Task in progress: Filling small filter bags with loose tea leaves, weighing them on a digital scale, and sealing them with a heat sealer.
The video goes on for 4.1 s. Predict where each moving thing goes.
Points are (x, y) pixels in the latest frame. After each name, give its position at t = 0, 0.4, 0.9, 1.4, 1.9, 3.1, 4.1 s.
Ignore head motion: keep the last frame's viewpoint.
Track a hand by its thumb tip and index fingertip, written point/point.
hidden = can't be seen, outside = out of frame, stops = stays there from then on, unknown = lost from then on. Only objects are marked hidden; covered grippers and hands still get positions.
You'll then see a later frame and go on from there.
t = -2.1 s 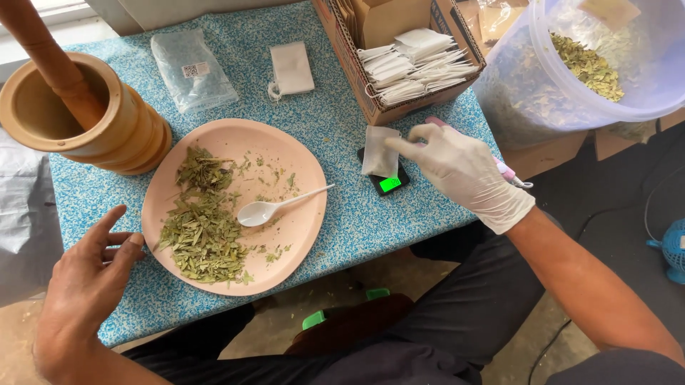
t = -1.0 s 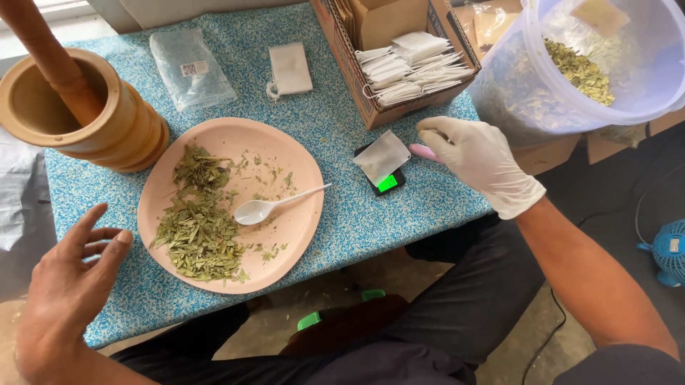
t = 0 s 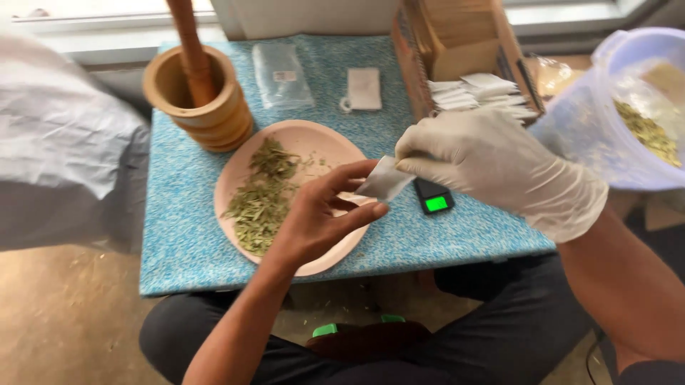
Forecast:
white tea filter bag with leaves: (384, 180) (321, 168) (351, 162) (348, 161) (290, 140) (218, 177) (227, 184)
white plastic spoon: (339, 199) (339, 199) (339, 199) (339, 199) (339, 199) (303, 190) (321, 197)
left hand: (384, 208)/(383, 167) (338, 190)/(319, 132) (328, 170)/(331, 159) (334, 174)/(332, 158) (272, 160)/(270, 149) (195, 177)/(196, 161) (199, 184)/(216, 174)
right hand: (404, 164)/(403, 158) (364, 180)/(352, 152) (367, 156)/(366, 156) (366, 157)/(363, 155) (369, 160)/(361, 146) (324, 179)/(321, 185) (329, 186)/(334, 192)

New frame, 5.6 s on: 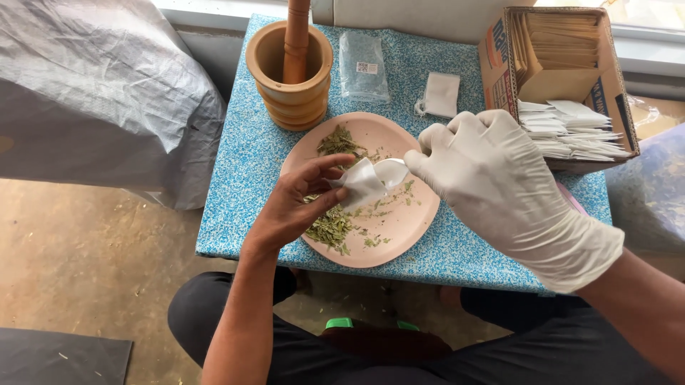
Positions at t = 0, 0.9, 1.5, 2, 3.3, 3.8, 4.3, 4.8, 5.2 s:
white tea filter bag with leaves: (360, 184) (405, 168) (422, 179) (520, 172) (495, 195) (495, 195) (495, 195) (481, 196) (511, 190)
white plastic spoon: (405, 168) (395, 209) stops
left hand: (347, 194)/(353, 160) (398, 186)/(400, 176) (409, 186)/(412, 175) (331, 158)/(333, 141) (278, 148)/(278, 138) (378, 114)/(371, 118) (325, 117)/(321, 118) (308, 119)/(307, 119) (307, 122)/(303, 124)
right hand: (460, 135)/(446, 166) (449, 190)/(435, 176) (453, 184)/(450, 182) (555, 178)/(551, 177) (590, 158)/(586, 161) (519, 176)/(510, 170) (527, 178)/(517, 170) (476, 226)/(484, 187) (525, 187)/(512, 178)

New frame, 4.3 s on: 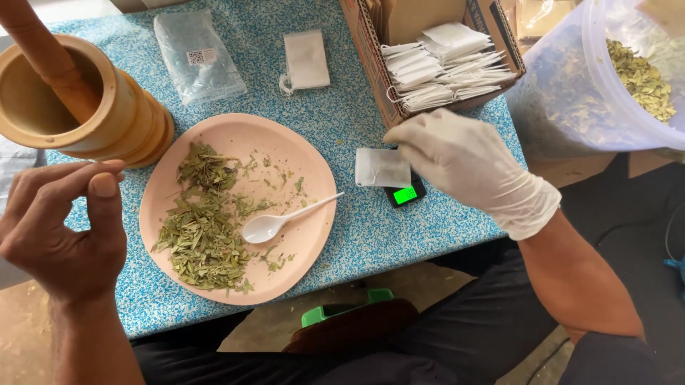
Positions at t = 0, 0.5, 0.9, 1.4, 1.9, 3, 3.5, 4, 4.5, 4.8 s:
white tea filter bag with leaves: (382, 168) (374, 170) (392, 164) (389, 169) (389, 169) (371, 171) (372, 161) (222, 177) (265, 193) (258, 191)
left hand: (105, 170)/(115, 166) (90, 177)/(101, 171) (93, 179)/(102, 178) (93, 182)/(102, 179) (50, 192)/(69, 184) (47, 194)/(74, 184) (79, 198)/(116, 199) (219, 196)/(229, 184) (232, 211)/(247, 177) (254, 218)/(253, 188)
right hand: (403, 145)/(391, 138) (380, 204)/(372, 161) (406, 154)/(392, 146) (411, 144)/(381, 129) (434, 136)/(420, 121) (371, 206)/(368, 166) (382, 154)/(384, 149) (324, 154)/(318, 117) (287, 203)/(286, 197) (283, 193)/(272, 195)

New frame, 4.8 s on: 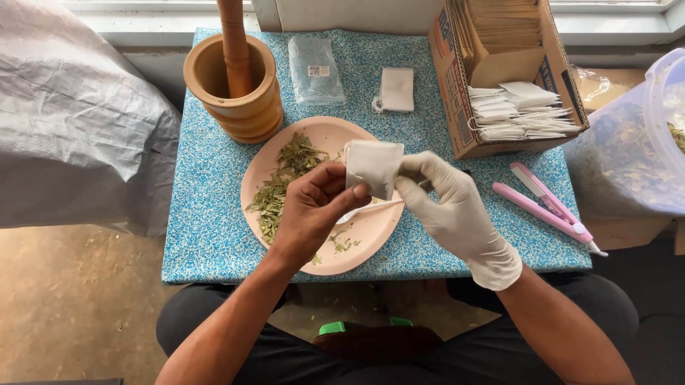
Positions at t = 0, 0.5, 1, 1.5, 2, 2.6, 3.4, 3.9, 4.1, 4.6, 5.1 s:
white tea filter bag with leaves: (374, 169) (334, 156) (319, 146) (346, 151) (377, 177) (381, 175) (379, 180) (385, 205) (379, 217) (381, 201) (386, 177)
pink heat sealer: (543, 206) (543, 206) (544, 202) (570, 205) (447, 176) (422, 172) (419, 170) (416, 191) (410, 206) (414, 185) (418, 172)
left hand: (363, 191)/(363, 170) (329, 167)/(332, 166) (299, 151)/(314, 139) (338, 167)/(346, 152) (362, 182)/(364, 166) (369, 182)/(368, 175) (365, 173)/(370, 175) (356, 162)/(365, 159) (363, 174)/(371, 172) (366, 194)/(377, 182) (379, 191)/(384, 161)
right hand: (392, 175)/(384, 174) (442, 179)/(439, 152) (526, 220)/(553, 177) (570, 224)/(565, 193) (442, 192)/(424, 161) (419, 188)/(406, 161) (413, 180)/(400, 156) (411, 200)/(397, 181) (406, 215)/(387, 204) (417, 197)/(390, 181) (423, 186)/(401, 166)

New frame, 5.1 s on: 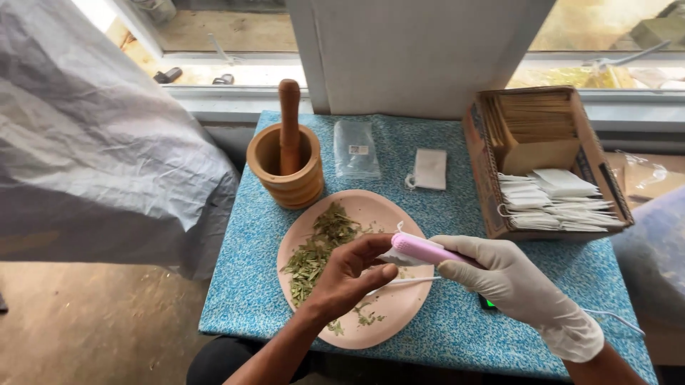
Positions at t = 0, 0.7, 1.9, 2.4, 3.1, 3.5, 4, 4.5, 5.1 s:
left hand: (396, 270)/(404, 240) (395, 262)/(401, 256) (394, 263)/(391, 256) (394, 260)/(390, 254) (396, 260)/(391, 252) (396, 258)/(395, 255) (398, 260)/(394, 253) (395, 257)/(395, 253) (390, 256)/(390, 252)
right hand: (442, 268)/(422, 244) (441, 268)/(428, 242) (439, 268)/(426, 239) (432, 262)/(423, 236) (429, 262)/(421, 236) (427, 261)/(419, 236) (423, 261)/(417, 235) (424, 259)/(417, 233) (430, 263)/(423, 235)

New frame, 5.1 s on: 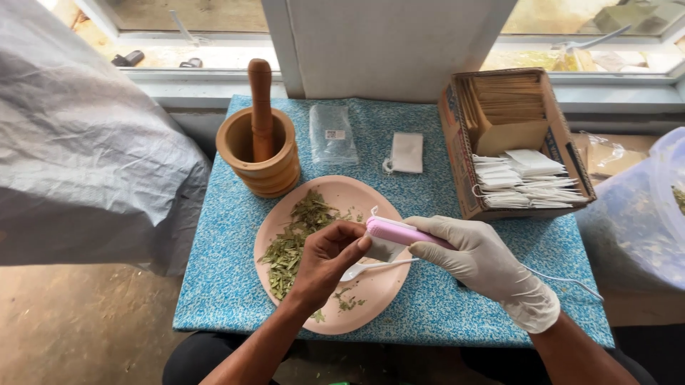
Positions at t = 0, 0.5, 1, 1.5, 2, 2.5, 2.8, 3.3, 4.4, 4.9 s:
white tea filter bag with leaves: (382, 246) (384, 249) (384, 251) (383, 255) (384, 251) (381, 253) (382, 252) (382, 251) (351, 227) (334, 217)
pink heat sealer: (413, 235) (415, 238) (413, 241) (414, 243) (414, 238) (412, 238) (412, 237) (413, 238) (529, 240) (553, 259)
left hand: (370, 242)/(370, 238) (372, 245)/(371, 242) (372, 244)/(371, 242) (378, 255)/(377, 245) (376, 253)/(380, 247) (377, 254)/(376, 247) (375, 252)/(374, 249) (375, 251)/(375, 249) (340, 243)/(344, 235) (324, 232)/(329, 224)
right hand: (410, 248)/(403, 220) (409, 248)/(402, 222) (405, 250)/(397, 224) (414, 253)/(394, 236) (412, 249)/(399, 227) (411, 249)/(399, 226) (411, 247)/(400, 223) (412, 247)/(401, 222) (522, 258)/(525, 220) (546, 272)/(559, 240)

